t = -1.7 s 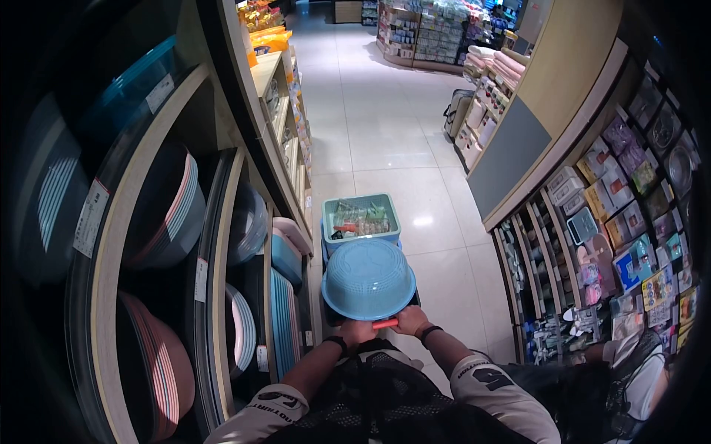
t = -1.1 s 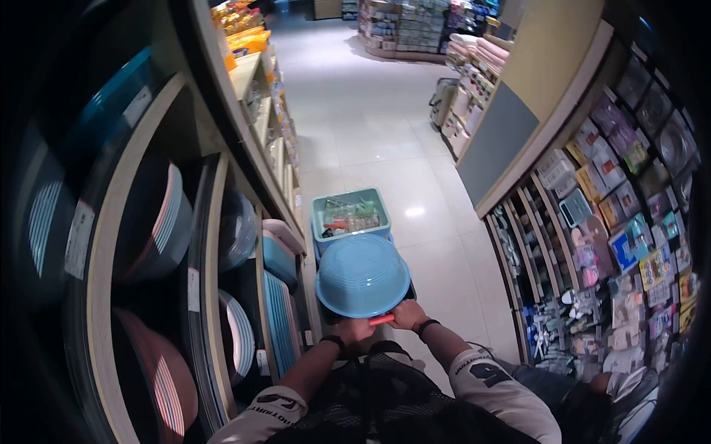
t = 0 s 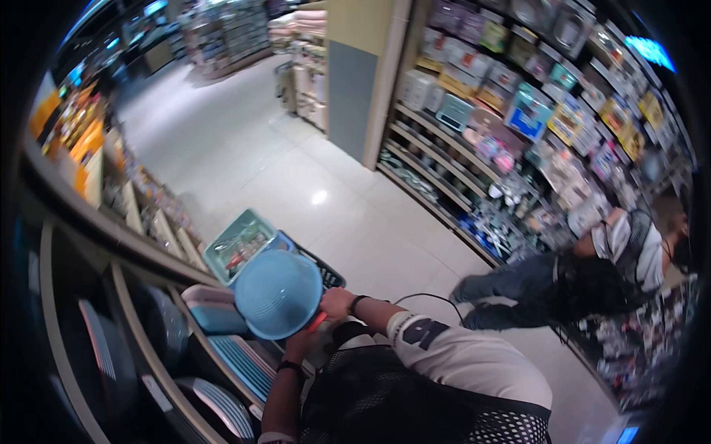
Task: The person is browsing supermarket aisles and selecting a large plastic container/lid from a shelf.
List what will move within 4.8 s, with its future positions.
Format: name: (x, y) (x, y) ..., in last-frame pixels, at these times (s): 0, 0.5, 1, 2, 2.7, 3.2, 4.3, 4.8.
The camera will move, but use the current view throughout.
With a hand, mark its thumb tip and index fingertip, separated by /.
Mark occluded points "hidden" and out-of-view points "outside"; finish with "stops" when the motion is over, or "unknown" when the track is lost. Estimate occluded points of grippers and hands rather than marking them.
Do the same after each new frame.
left hand: (315, 331)/(311, 326) (317, 328)/(312, 327) (318, 330)/(312, 326) (321, 325)/(317, 318) (310, 317)/(306, 312) (312, 325)/(306, 319) stops

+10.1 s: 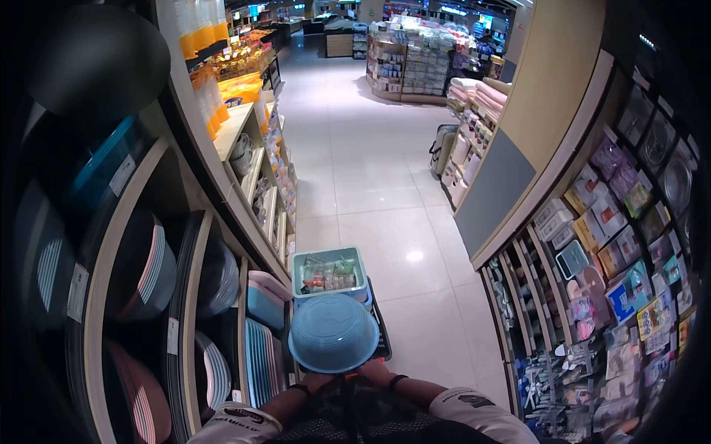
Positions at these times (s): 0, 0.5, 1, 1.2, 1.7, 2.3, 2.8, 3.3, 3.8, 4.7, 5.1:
shopping cart with red handle, loaded with plastic basins: (336, 322) (336, 321) (335, 313) (334, 307) (333, 294) (329, 279) (326, 258) (325, 236) (325, 222) (326, 214) (334, 210)
left hand: (339, 372)/(337, 363) (337, 372)/(337, 362) (337, 361)/(337, 353) (341, 357)/(342, 351) (336, 351)/(339, 341) (332, 330)/(332, 324) (330, 309)/(329, 305) (327, 283)/(328, 278) (325, 268)/(324, 265) (325, 255)/(325, 252) (335, 256)/(334, 253)
right hand: (357, 375)/(351, 369) (353, 374)/(348, 369) (357, 368)/(347, 362) (355, 361)/(345, 356) (350, 349)/(349, 343) (346, 332)/(350, 327) (341, 309)/(348, 305) (337, 283)/(343, 280) (338, 265)/(342, 264) (339, 260)/(340, 256) (349, 252)/(348, 248)

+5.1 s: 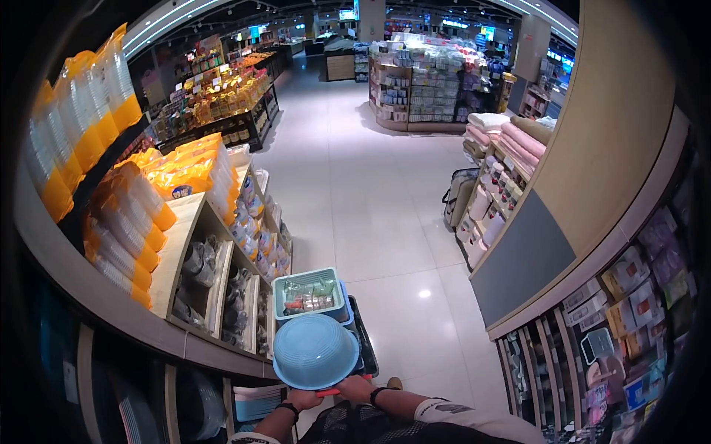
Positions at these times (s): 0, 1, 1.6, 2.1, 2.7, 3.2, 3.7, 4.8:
shopping cart with red handle, loaded with plastic basins: (320, 339) (327, 329) (325, 325) (319, 324) (317, 322) (320, 319) (327, 332) (332, 342)
left hand: (323, 395)/(322, 388) (343, 383)/(341, 375) (353, 372)/(353, 363) (355, 364)/(353, 357) (358, 354)/(357, 342) (373, 333)/(364, 326) (383, 344)/(376, 338) (379, 312)/(370, 316)
right hand: (339, 395)/(338, 388) (359, 380)/(357, 373) (363, 370)/(360, 364) (363, 362)/(361, 357) (408, 330)/(403, 330) (353, 358)/(350, 358) (385, 327)/(382, 332) (375, 309)/(369, 311)

